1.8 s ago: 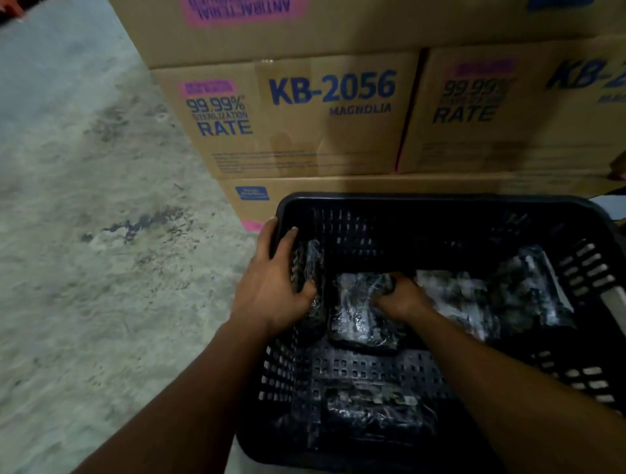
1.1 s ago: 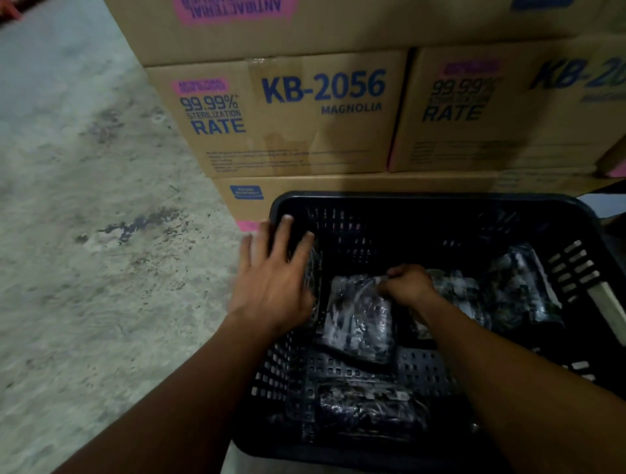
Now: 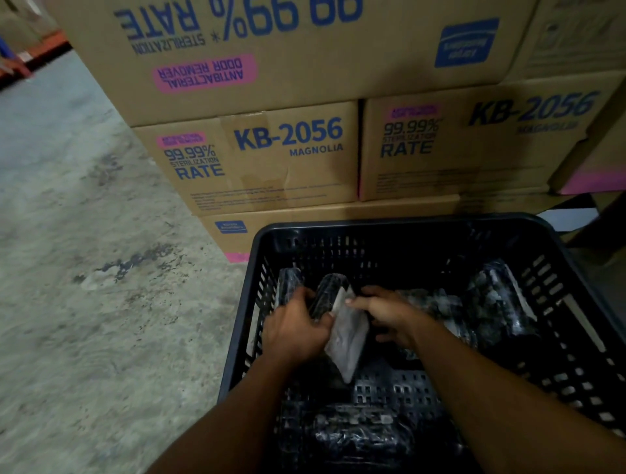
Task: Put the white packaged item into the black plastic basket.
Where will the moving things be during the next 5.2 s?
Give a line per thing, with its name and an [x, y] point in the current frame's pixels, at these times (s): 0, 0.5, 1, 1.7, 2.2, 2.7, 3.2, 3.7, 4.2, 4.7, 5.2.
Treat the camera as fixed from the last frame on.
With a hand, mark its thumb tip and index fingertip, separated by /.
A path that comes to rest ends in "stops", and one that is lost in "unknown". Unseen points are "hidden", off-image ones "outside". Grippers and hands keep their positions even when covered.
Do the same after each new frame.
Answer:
black plastic-wrapped parcel with white label: [339, 327] [350, 321] [363, 334] [360, 323] [353, 303] [353, 303] [358, 314] [342, 322] [342, 332] [347, 351] [347, 351]
black plastic-wrapped parcel with white label: [289, 286] [289, 286] [289, 286] [289, 286] [289, 286] [289, 286] [289, 286] [289, 286] [294, 284] [306, 308] [368, 277]
left hand: [334, 311]/[315, 296] [315, 294]/[308, 289] [345, 318]/[317, 280] [336, 298]/[316, 299] [325, 286]/[312, 289] [335, 312]/[313, 294] [334, 317]/[320, 308] [307, 324]/[303, 297] [300, 302]/[305, 282] [280, 292]/[277, 261] [358, 284]/[328, 256]
right hand: [342, 298]/[355, 290] [363, 300]/[372, 289] [365, 301]/[372, 273] [381, 304]/[388, 282] [380, 284]/[396, 253] [382, 298]/[385, 262] [383, 294]/[399, 269] [356, 295]/[371, 279] [339, 299]/[348, 291] [302, 309]/[320, 273] [406, 279]/[400, 243]

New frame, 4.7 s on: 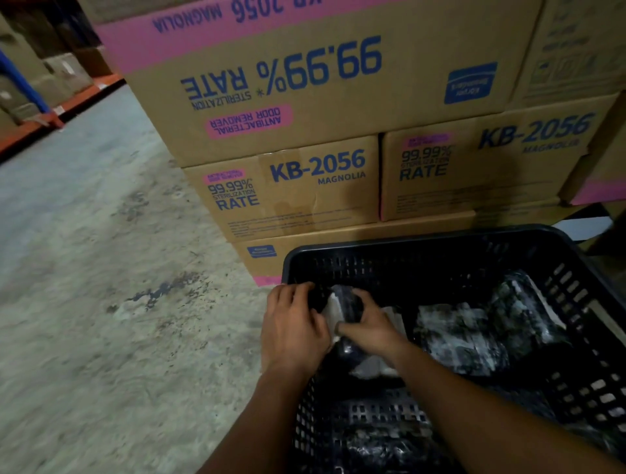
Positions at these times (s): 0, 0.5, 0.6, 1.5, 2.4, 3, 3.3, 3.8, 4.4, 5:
black plastic-wrapped parcel with white label: [340, 323] [399, 290] [401, 293] [376, 336] [347, 332] [355, 336] [355, 336] hidden hidden hidden
black plastic-wrapped parcel with white label: [391, 448] [391, 448] [391, 448] [391, 448] [391, 448] [390, 425] [384, 412] [399, 335] [412, 336] [368, 331]
left hand: [314, 309]/[309, 280] [388, 298]/[356, 274] [385, 300]/[354, 275] [313, 317]/[285, 267] [309, 321]/[284, 266] [349, 335]/[333, 291] [346, 359]/[339, 327] [371, 336]/[362, 312] [378, 323]/[362, 303] [323, 321]/[306, 284]
right hand: [333, 326]/[346, 291] [433, 292]/[423, 258] [435, 291]/[426, 269] [383, 324]/[402, 309] [364, 345]/[374, 320] [385, 413]/[373, 385] [384, 402]/[369, 360] [415, 294]/[410, 278] [427, 307]/[432, 298] [376, 308]/[388, 292]

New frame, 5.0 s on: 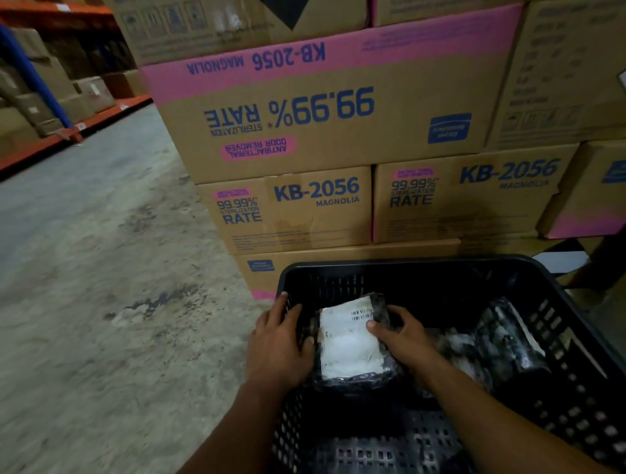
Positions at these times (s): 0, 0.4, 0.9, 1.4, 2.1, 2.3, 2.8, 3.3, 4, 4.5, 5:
black plastic-wrapped parcel with white label: [354, 342] [340, 334] [335, 333] stops
black plastic-wrapped parcel with white label: [460, 357] [460, 357] [439, 345] [448, 337] [429, 305] [415, 313] [421, 322] [420, 363] [418, 343] [424, 366] [435, 393]
black plastic-wrapped parcel with white label: [510, 339] [510, 339] [510, 339] [510, 339] [510, 339] [510, 339] [510, 339] [510, 339] [510, 339] [510, 339] [506, 327]
left hand: [313, 332]/[300, 297] [322, 329]/[320, 291] [361, 337]/[345, 302] [360, 336]/[345, 301] [405, 307]/[360, 282] [388, 311]/[349, 281] [382, 311]/[364, 292] [382, 315]/[366, 300] [371, 360]/[344, 315] [376, 362]/[346, 315] [393, 365]/[363, 311]
right hand: [365, 324]/[378, 310] [350, 322]/[365, 313] [397, 375]/[407, 340] [407, 378]/[415, 343] [458, 292]/[461, 287] [435, 290]/[437, 280] [439, 307]/[441, 305] [426, 328]/[417, 312] [433, 342]/[443, 325] [429, 356]/[436, 344] [487, 346]/[515, 323]

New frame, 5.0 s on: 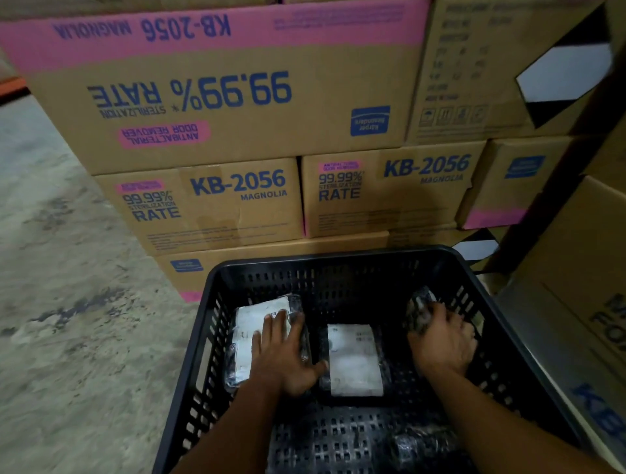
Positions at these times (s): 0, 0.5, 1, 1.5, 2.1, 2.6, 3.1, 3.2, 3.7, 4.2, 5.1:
black plastic-wrapped parcel with white label: [426, 315] [398, 306] [311, 316] [341, 319] [360, 336] [342, 342] [341, 360] stops
black plastic-wrapped parcel with white label: [423, 445] [423, 445] [423, 445] [423, 445] [423, 445] [423, 445] [423, 445] [423, 445] [422, 439] [377, 374] [380, 333]
left hand: [326, 360]/[299, 308] [324, 340]/[301, 307] [314, 281]/[305, 290] [318, 314]/[303, 300] [297, 335]/[274, 304] [297, 346]/[272, 314] [304, 355]/[280, 317] [304, 359]/[282, 319] [310, 365]/[287, 320] [334, 327]/[333, 320] [299, 332]/[272, 308]
right hand: [413, 333]/[437, 309] [386, 317]/[400, 311] [315, 340]/[317, 294] [358, 316]/[378, 288] [376, 329]/[391, 304] [360, 342]/[370, 317] [379, 427]/[379, 396] [395, 458]/[385, 425] [395, 433]/[383, 391] [362, 320]/[365, 298] [388, 310]/[403, 285]

